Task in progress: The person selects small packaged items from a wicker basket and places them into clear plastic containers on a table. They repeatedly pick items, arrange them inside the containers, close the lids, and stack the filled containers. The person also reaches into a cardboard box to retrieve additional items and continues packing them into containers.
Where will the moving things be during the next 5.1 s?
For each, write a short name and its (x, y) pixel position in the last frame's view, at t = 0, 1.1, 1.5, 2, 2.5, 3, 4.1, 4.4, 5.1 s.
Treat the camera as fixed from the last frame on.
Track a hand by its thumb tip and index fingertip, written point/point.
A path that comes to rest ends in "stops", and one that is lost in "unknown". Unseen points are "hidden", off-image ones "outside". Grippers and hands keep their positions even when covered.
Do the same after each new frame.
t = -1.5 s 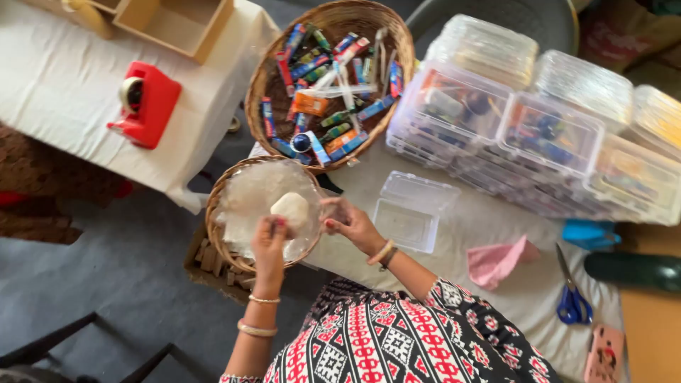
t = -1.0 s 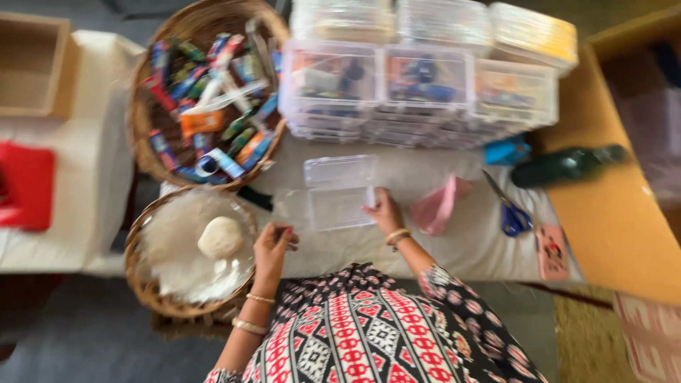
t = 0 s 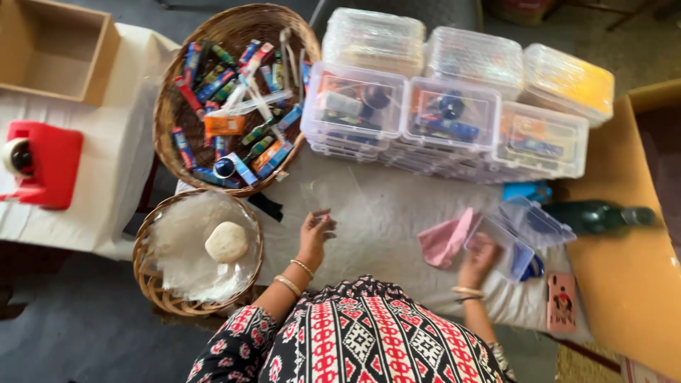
clear plastic box with hinged lid: (511, 244) (493, 235) stops
small transparent plastic bag: (332, 194) (335, 206) (335, 206) (335, 206) (335, 206) hidden (339, 214) stops
pink cloth: (445, 239) (445, 239) (448, 229) (439, 226) (433, 224) (417, 199) (440, 212) stops
blue and red toothpaste box: (273, 160) (273, 160) (273, 160) (273, 160) (276, 131) (344, 208) (398, 230) (390, 231) (390, 232)
left hand: (327, 216)/(328, 210) (232, 154)/(233, 143) (239, 154)/(232, 132) (281, 156)/(276, 147) (264, 139)/(268, 137) (326, 217)/(332, 216) (346, 249)/(348, 224) (338, 236)/(343, 227) (348, 230)/(344, 229)
right hand: (472, 238)/(480, 235) (414, 246)/(415, 228) (434, 245)/(440, 230) (434, 235)/(437, 226) (454, 217)/(458, 213) (419, 219)/(423, 211) (402, 238)/(406, 230) (396, 239)/(398, 232) (404, 235)/(403, 232)

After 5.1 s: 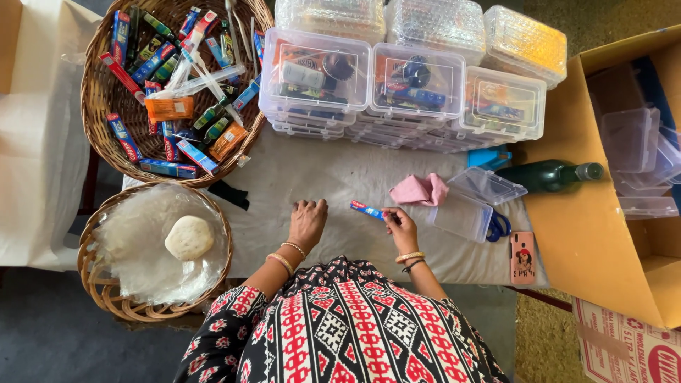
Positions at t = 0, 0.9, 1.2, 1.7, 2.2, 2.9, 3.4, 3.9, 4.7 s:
small transparent plastic bag: (321, 196) (336, 196) (334, 193) (333, 202) (318, 200) (315, 192) (313, 206) (317, 213) (303, 221)
blue and red toothpaste box: (371, 212) (360, 212) (349, 207) (341, 203) (337, 191) (318, 188) (316, 205) (317, 209) (303, 224)
left hand: (328, 209)/(322, 209) (323, 207)/(319, 206) (328, 213)/(324, 209) (330, 215)/(332, 205) (329, 225)/(327, 201) (315, 230)/(317, 202) (297, 198)/(294, 171) (318, 190)/(311, 181) (313, 187)/(310, 185)
right hand: (384, 214)/(382, 211) (377, 214)/(374, 212) (363, 208)/(362, 206) (356, 199)/(362, 198) (358, 197)/(361, 196) (339, 197)/(342, 188) (337, 207)/(335, 196) (341, 208)/(342, 196) (330, 225)/(326, 211)

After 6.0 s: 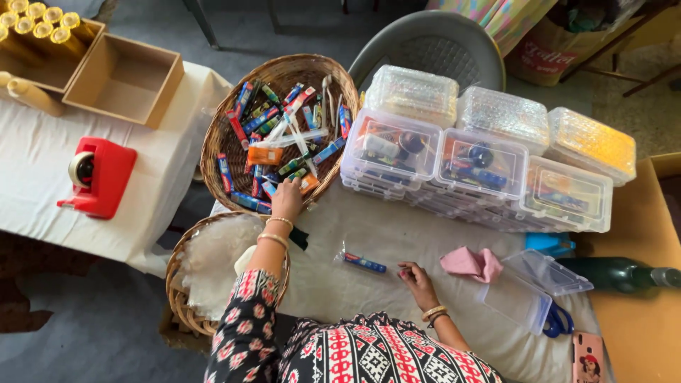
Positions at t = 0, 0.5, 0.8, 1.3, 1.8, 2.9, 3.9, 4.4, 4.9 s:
pink cloth: (471, 264) (471, 262) (455, 250) (399, 257) (428, 258) (441, 272) (416, 299) (444, 284) (444, 284)
small orange packet: (308, 184) (311, 181) (321, 216) (363, 291) (376, 276) (407, 250) stops
small dark green packet: (297, 174) (297, 174) (297, 174) (297, 174) (297, 174) (300, 167) (383, 301) (385, 278) (389, 260)
left hand: (297, 189)/(299, 184) (294, 188)/(287, 189) (298, 206)/(306, 203) (355, 285)/(359, 284) (358, 279)/(356, 271) (289, 180)/(289, 177) (372, 303)/(373, 295) (375, 287)/(365, 270) (333, 281)/(330, 265)
right hand: (402, 271)/(400, 263) (445, 272)/(450, 256) (460, 262)/(461, 255) (409, 268)/(400, 258) (387, 278)/(386, 273) (451, 275)/(452, 269) (413, 290)/(413, 287) (376, 290)/(378, 271) (402, 255)/(406, 247)

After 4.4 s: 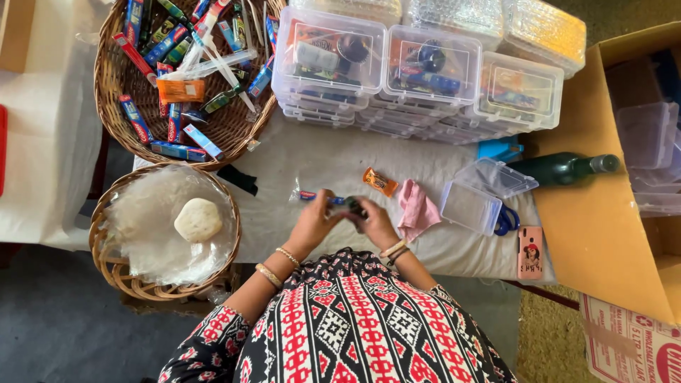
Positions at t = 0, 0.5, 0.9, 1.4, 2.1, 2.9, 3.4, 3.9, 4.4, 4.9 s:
small transparent plastic bag: (315, 194) (314, 190) (312, 186) (317, 182) (319, 179) (322, 181) (322, 178) (317, 176) (317, 176) hidden
pink cloth: (416, 210) (416, 210) (416, 210) (416, 210) (416, 210) (416, 210) (416, 210) (416, 210) (418, 212) (351, 180)
small orange packet: (379, 182) (379, 182) (379, 182) (379, 182) (375, 178) (338, 174) (306, 168) (309, 163) stops
small dark green packet: (352, 207) (360, 188) (358, 175) (315, 180) stops
round dark blue jar: (194, 117) (194, 117) (194, 117) (194, 117) (194, 117) (194, 117) (194, 117) (194, 117) (197, 92) (315, 175)
blue toothpaste box with light blue side: (203, 141) (203, 141) (203, 141) (203, 141) (203, 141) (203, 141) (203, 141) (187, 109) (220, 133) (218, 115)
left hand: (344, 217)/(333, 199) (300, 211)/(297, 196) (299, 211)/(297, 192) (299, 209)/(296, 185) (300, 210)/(299, 180) (298, 210)/(300, 180) (301, 208)/(301, 178) (226, 119)/(229, 107) (207, 110)/(214, 100) (323, 189)/(317, 153)
right hand: (346, 219)/(348, 200) (374, 182)/(378, 174) (378, 176)/(384, 168) (341, 187)/(339, 175) (378, 190)/(386, 171) (350, 181)/(353, 169) (363, 168)/(357, 158) (356, 168)/(353, 154) (407, 221)/(411, 207) (361, 172)/(355, 161)

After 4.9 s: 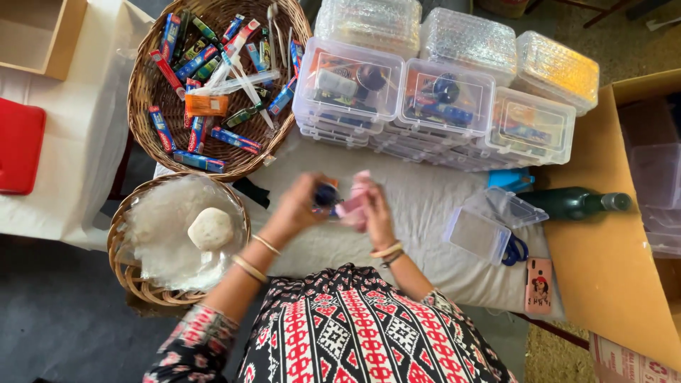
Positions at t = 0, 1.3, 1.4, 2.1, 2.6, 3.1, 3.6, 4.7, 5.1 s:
small transparent plastic bag: hidden (316, 198) (318, 198) (329, 198) (329, 200) (328, 202) (327, 202) (340, 216) (427, 231)
pink cloth: (356, 201) (420, 208) stops
blue and red toothpaste box: (322, 213) (322, 213) (322, 213) (328, 213) (328, 216) (328, 217) (327, 217) (343, 232) (427, 248)
small orange packet: (331, 183) (331, 183) (331, 183) (319, 189) (317, 191) (318, 190) (319, 190) (330, 206) (420, 216)
small dark green packet: (319, 201) (319, 201) (319, 201) (323, 202) (323, 203) (326, 205) (325, 205) (336, 222) (423, 238)
round dark blue jar: (325, 196) (367, 201) (360, 198) (344, 196) (339, 196) (340, 192) (338, 193) (342, 213) (426, 228)
left hand: (330, 210)/(324, 177) (310, 229)/(302, 201) (308, 227)/(300, 198) (308, 223)/(310, 194) (307, 224)/(310, 195) (307, 225)/(311, 195) (311, 229)/(311, 199) (324, 223)/(316, 207) (403, 234)/(402, 217)
right hand: (366, 194)/(360, 183) (374, 202)/(373, 193) (367, 199)/(366, 189) (357, 194)/(356, 190) (350, 196)/(352, 190) (345, 201)/(352, 192) (366, 192)/(361, 189) (364, 216)/(362, 213) (452, 235)/(449, 233)

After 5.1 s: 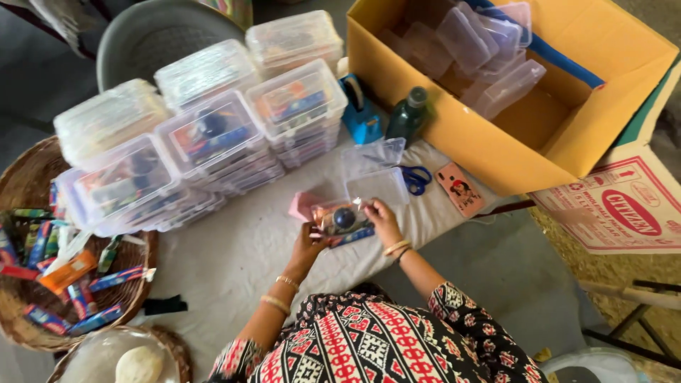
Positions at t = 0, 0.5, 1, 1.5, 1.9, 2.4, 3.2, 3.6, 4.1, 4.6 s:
clear plastic box with hinged lid: (376, 184) (376, 184) (376, 184) (376, 184) (371, 182) (374, 184) (321, 210) (275, 262) (240, 296) (247, 293)
small transparent plastic bag: (343, 222) (367, 193) (367, 192) (364, 191) (366, 190) (368, 190) (323, 211) (286, 252) (257, 277) (264, 276)
blue and red toothpaste box: (352, 236) (373, 204) (375, 200) (373, 200) (370, 200) (375, 199) (331, 221) (294, 264) (265, 291) (271, 289)
small orange packet: (325, 216) (353, 189) (350, 184) (349, 185) (351, 183) (351, 184) (296, 213) (253, 262) (219, 291) (226, 287)
small dark green packet: (344, 230) (369, 198) (369, 196) (368, 194) (368, 193) (371, 193) (326, 215) (288, 256) (258, 282) (265, 279)
round dark blue jar: (344, 218) (366, 188) (364, 188) (362, 187) (363, 184) (365, 184) (318, 203) (281, 244) (251, 269) (259, 267)
left hand: (329, 240)/(319, 225) (354, 205)/(348, 184) (360, 210)/(360, 196) (354, 209)/(358, 196) (344, 176)/(327, 155) (356, 221)/(362, 196) (308, 238)/(290, 212) (273, 287)/(256, 260) (258, 320)/(231, 289) (265, 315)/(242, 287)
right hand: (364, 208)/(362, 208) (382, 180)/(383, 176) (383, 203)/(375, 181) (388, 202)/(379, 180) (393, 201)/(392, 184) (401, 186)/(398, 184) (355, 230)/(351, 197) (321, 265)/(314, 241) (293, 294)/(284, 268) (295, 296)/(293, 267)

